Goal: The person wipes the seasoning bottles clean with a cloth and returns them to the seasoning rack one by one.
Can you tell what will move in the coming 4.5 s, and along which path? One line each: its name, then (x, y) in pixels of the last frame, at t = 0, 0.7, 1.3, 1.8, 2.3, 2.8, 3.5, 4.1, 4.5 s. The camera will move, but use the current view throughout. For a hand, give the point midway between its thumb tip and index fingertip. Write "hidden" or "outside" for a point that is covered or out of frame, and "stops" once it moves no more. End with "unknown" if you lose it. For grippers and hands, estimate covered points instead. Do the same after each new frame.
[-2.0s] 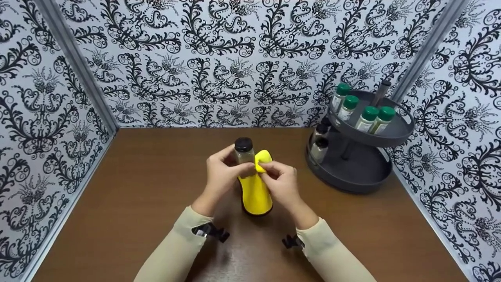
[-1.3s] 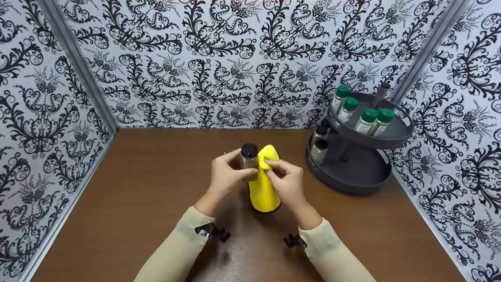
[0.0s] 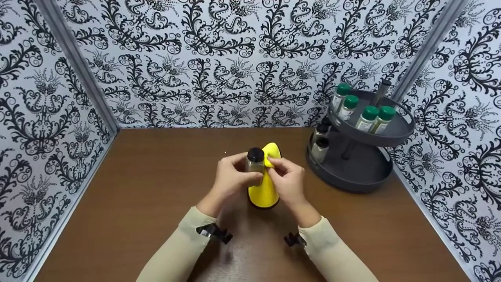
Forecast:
glass spice bottle with black cap: (255, 165) (245, 156) (256, 166) (253, 163) (241, 155) (241, 163) (241, 170) (243, 176) (246, 174)
yellow cloth with black trim: (265, 183) (257, 190) (271, 176) (264, 185) (254, 190) (276, 175) stops
left hand: (262, 167) (252, 158) (264, 170) (261, 165) (247, 157) (247, 167) (246, 174) (245, 172) (246, 177)
right hand: (266, 165) (261, 172) (274, 164) (266, 167) (258, 175) (282, 158) stops

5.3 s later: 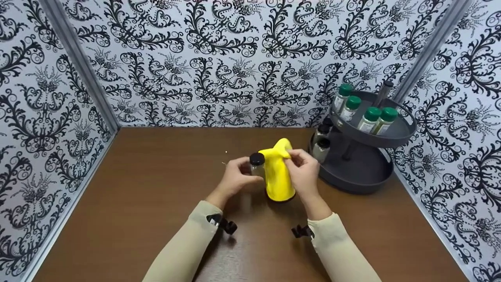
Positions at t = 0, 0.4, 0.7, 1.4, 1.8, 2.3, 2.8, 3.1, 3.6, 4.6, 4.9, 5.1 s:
glass spice bottle with black cap: (257, 168) (263, 169) (258, 167) (251, 158) (247, 154) (253, 158) (262, 165) (266, 169) (264, 167) (246, 152) stops
yellow cloth with black trim: (278, 172) (275, 175) (270, 176) (262, 182) (257, 187) (267, 186) (275, 180) (279, 176) (276, 176) (255, 188) (245, 203) (248, 201)
left hand: (263, 174) (268, 174) (265, 171) (258, 162) (253, 157) (259, 161) (269, 169) (273, 174) (270, 171) (252, 154) stops
right hand: (285, 156) (276, 161) (272, 165) (266, 171) (265, 172) (268, 169) (275, 163) (281, 160) (276, 162) (264, 173) (249, 186) (255, 180)

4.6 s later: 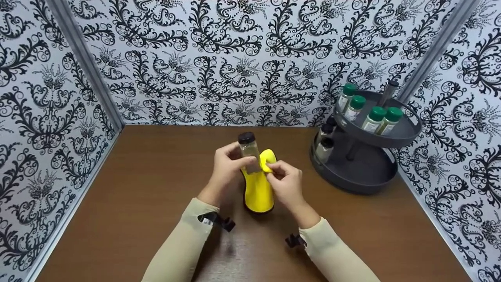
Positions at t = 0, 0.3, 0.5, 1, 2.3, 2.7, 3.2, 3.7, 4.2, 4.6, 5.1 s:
glass spice bottle with black cap: (250, 151) (250, 150) (249, 149) (256, 155) (247, 156) (246, 163) (245, 169) (244, 168) (243, 169) (246, 170) (253, 167)
yellow cloth with black trim: (258, 187) (248, 202) (251, 200) (270, 186) (273, 186) (280, 178) (282, 175) (283, 174) (282, 173) (281, 173) (285, 166)
left hand: (255, 153) (255, 153) (254, 152) (262, 157) (253, 159) (249, 167) (248, 171) (247, 171) (244, 169) (249, 172) (258, 171)
right hand: (267, 172) (252, 185) (258, 179) (275, 165) (274, 168) (290, 157) (297, 153) (297, 154) (298, 153) (296, 154) (306, 150)

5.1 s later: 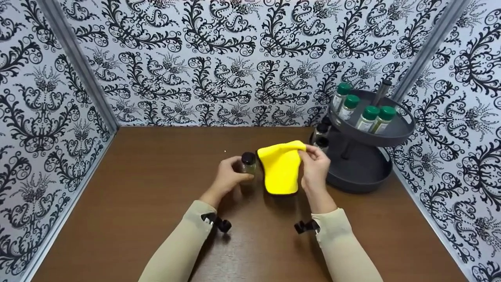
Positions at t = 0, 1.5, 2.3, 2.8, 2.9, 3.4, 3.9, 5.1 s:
glass spice bottle with black cap: (248, 167) (247, 157) (257, 165) (262, 169) (261, 168) (255, 163) (247, 155) (257, 163)
yellow cloth with black trim: (280, 166) (259, 181) (269, 181) (274, 174) (273, 175) (264, 184) (255, 187) (269, 180)
left hand: (253, 171) (255, 160) (262, 172) (266, 177) (266, 176) (262, 167) (254, 158) (264, 169)
right hand: (300, 150) (260, 170) (272, 162) (278, 157) (276, 158) (267, 166) (259, 171) (271, 162)

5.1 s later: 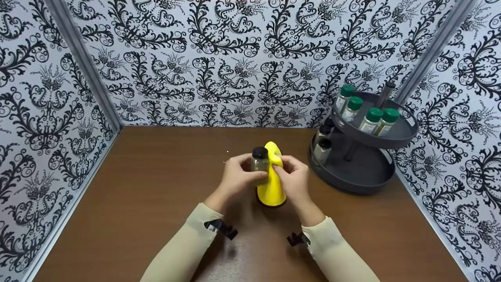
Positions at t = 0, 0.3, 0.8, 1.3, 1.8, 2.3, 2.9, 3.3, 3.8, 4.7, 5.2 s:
glass spice bottle with black cap: (261, 164) (266, 169) (267, 170) (267, 169) (264, 167) (255, 159) (248, 153) (253, 159) (259, 164) (264, 169) (258, 163)
yellow cloth with black trim: (272, 180) (279, 173) (280, 172) (279, 172) (275, 180) (265, 186) (259, 190) (266, 187) (271, 182) (275, 174) (269, 181)
left hand: (267, 169) (272, 176) (273, 179) (273, 178) (271, 174) (263, 162) (256, 155) (262, 161) (266, 167) (270, 176) (266, 168)
right hand: (274, 163) (282, 158) (283, 157) (281, 158) (276, 161) (267, 168) (262, 171) (265, 169) (273, 164) (278, 160) (270, 165)

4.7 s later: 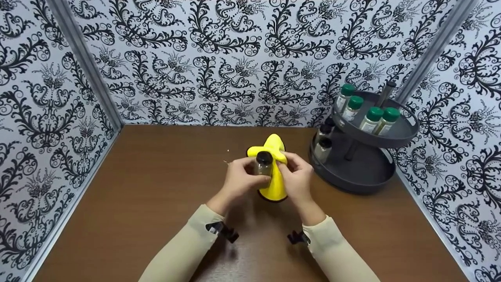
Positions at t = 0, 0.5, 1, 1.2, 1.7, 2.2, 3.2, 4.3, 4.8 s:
glass spice bottle with black cap: (264, 168) (258, 162) (250, 155) (246, 152) (259, 162) (265, 168) (251, 156) stops
yellow cloth with black trim: (276, 173) (269, 180) (260, 185) (256, 188) (269, 185) (276, 179) (259, 185) stops
left hand: (270, 175) (266, 167) (257, 157) (254, 155) (266, 164) (271, 174) (257, 158) stops
right hand: (278, 159) (271, 164) (263, 169) (261, 171) (270, 165) (278, 160) (271, 163) stops

